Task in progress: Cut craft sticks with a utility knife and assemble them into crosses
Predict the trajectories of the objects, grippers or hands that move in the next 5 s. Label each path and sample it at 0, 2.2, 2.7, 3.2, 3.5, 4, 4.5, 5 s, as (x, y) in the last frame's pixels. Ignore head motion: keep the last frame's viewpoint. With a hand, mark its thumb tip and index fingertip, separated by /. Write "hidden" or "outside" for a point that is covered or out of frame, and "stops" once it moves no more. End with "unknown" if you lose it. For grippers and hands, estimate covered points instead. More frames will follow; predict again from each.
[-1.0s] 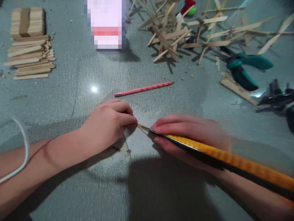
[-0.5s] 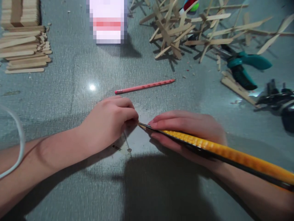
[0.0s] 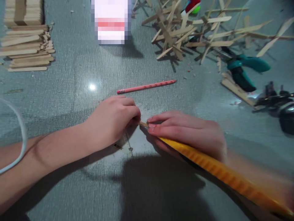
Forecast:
yellow and black utility knife: (218, 172) hidden outside (234, 218) (245, 208) (262, 160) (219, 151) (204, 152)
wooden craft stick: (142, 123) (154, 165) (147, 131) (161, 136) (161, 131) (139, 128) (138, 131) (139, 131)
left hand: (134, 118)/(135, 124) (133, 154)/(126, 171) (111, 135)/(127, 146) unknown
right hand: (152, 139)/(149, 140) (152, 161)/(147, 165) (165, 173)/(157, 173) (177, 160)/(173, 167) (180, 153)/(176, 160) (179, 133)/(176, 138) (161, 135)/(153, 134) (156, 139)/(147, 138)

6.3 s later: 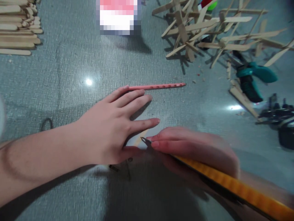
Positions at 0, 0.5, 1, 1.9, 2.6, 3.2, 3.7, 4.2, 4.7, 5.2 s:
yellow and black utility knife: (223, 182) (225, 190) (225, 180) (229, 180) (226, 193) (251, 174) (242, 171) (245, 174) (244, 183) (240, 182)
right hand: (159, 153)/(151, 154) (159, 153)/(155, 163) (158, 152)/(154, 158) (157, 151)/(155, 157) (155, 157)/(152, 162) (172, 147)/(169, 150) (167, 150)/(166, 150) (168, 149)/(165, 149) (156, 152)/(151, 153) (153, 152)/(149, 154)

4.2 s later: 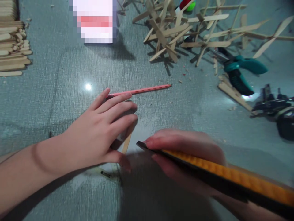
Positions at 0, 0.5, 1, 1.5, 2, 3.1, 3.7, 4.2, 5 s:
yellow and black utility knife: (218, 175) (215, 184) (212, 183) (209, 193) (217, 173) (236, 169) (219, 183) (215, 197) (213, 187)
wooden craft stick: (126, 144) (126, 143) (126, 143) (126, 143) (126, 144) (129, 123) (130, 145) stops
left hand: (135, 166)/(136, 123) (136, 159)/(137, 127) (135, 157)/(136, 127) (135, 155)/(135, 127) (137, 161)/(136, 128) (133, 142)/(138, 123) (130, 155)/(146, 127) (132, 156)/(146, 128) (130, 154)/(146, 127)
right hand: (154, 153)/(148, 154) (143, 157)/(136, 159) (140, 157)/(134, 159) (138, 160)/(133, 162) (151, 148)/(145, 150) (157, 141)/(152, 146) (146, 158)/(140, 162) (141, 159)/(137, 165) (145, 159)/(139, 163)

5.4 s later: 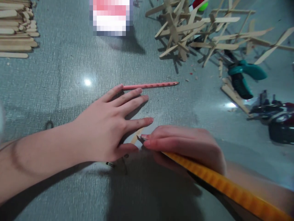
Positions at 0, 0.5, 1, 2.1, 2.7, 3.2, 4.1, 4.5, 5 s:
yellow and black utility knife: (218, 183) (218, 175) (216, 175) (220, 173) (220, 174) (217, 182) (220, 177) (223, 176) (222, 188)
right hand: (149, 154)/(144, 154) (151, 151)/(147, 153) (150, 153)/(146, 152) (152, 150)/(148, 154) (151, 148)/(148, 148) (149, 152)/(146, 150) (150, 147)/(146, 148) (151, 145)/(145, 148) (149, 150)/(148, 152)

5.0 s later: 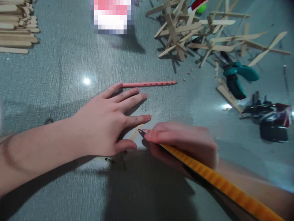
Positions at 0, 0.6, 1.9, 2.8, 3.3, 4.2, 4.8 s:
yellow and black utility knife: (214, 178) (213, 173) (211, 169) (209, 173) (218, 169) (221, 172) (217, 175)
right hand: (146, 146)/(145, 147) (147, 144)/(144, 144) (148, 143)/(144, 143) (147, 142)/(144, 145) (150, 141)/(146, 145) (150, 142)/(146, 145) (147, 143)/(144, 146)

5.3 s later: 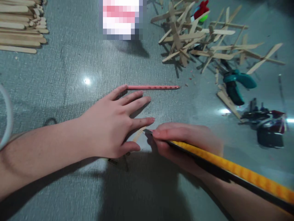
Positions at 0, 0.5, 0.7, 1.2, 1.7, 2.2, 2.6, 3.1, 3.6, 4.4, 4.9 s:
yellow and black utility knife: (223, 167) (220, 169) (217, 175) (220, 158) (231, 157) (245, 156) (248, 150) (243, 155) (237, 171) (259, 158) (260, 157)
wooden craft stick: (138, 135) (137, 135) (138, 135) (137, 136) (137, 132) (137, 133) (143, 130) (145, 131) (143, 127) (150, 118) (148, 119)
left hand: (139, 147)/(153, 120) (139, 147)/(153, 120) (139, 147)/(153, 120) (139, 148)/(152, 121) (146, 141)/(148, 122) (139, 121)/(139, 123) (140, 115)/(138, 119) (138, 128)/(131, 131) (131, 121)/(127, 125) (140, 118)/(145, 117) (143, 122)/(145, 120)
right hand: (155, 142)/(152, 146) (153, 141)/(149, 144) (151, 144)/(149, 146) (159, 138)/(156, 142) (170, 140)/(164, 143) (180, 144)/(168, 150) (194, 150)/(162, 144) (189, 150)/(156, 142) (172, 166)/(144, 136) (218, 171)/(164, 134) (224, 172)/(166, 133)

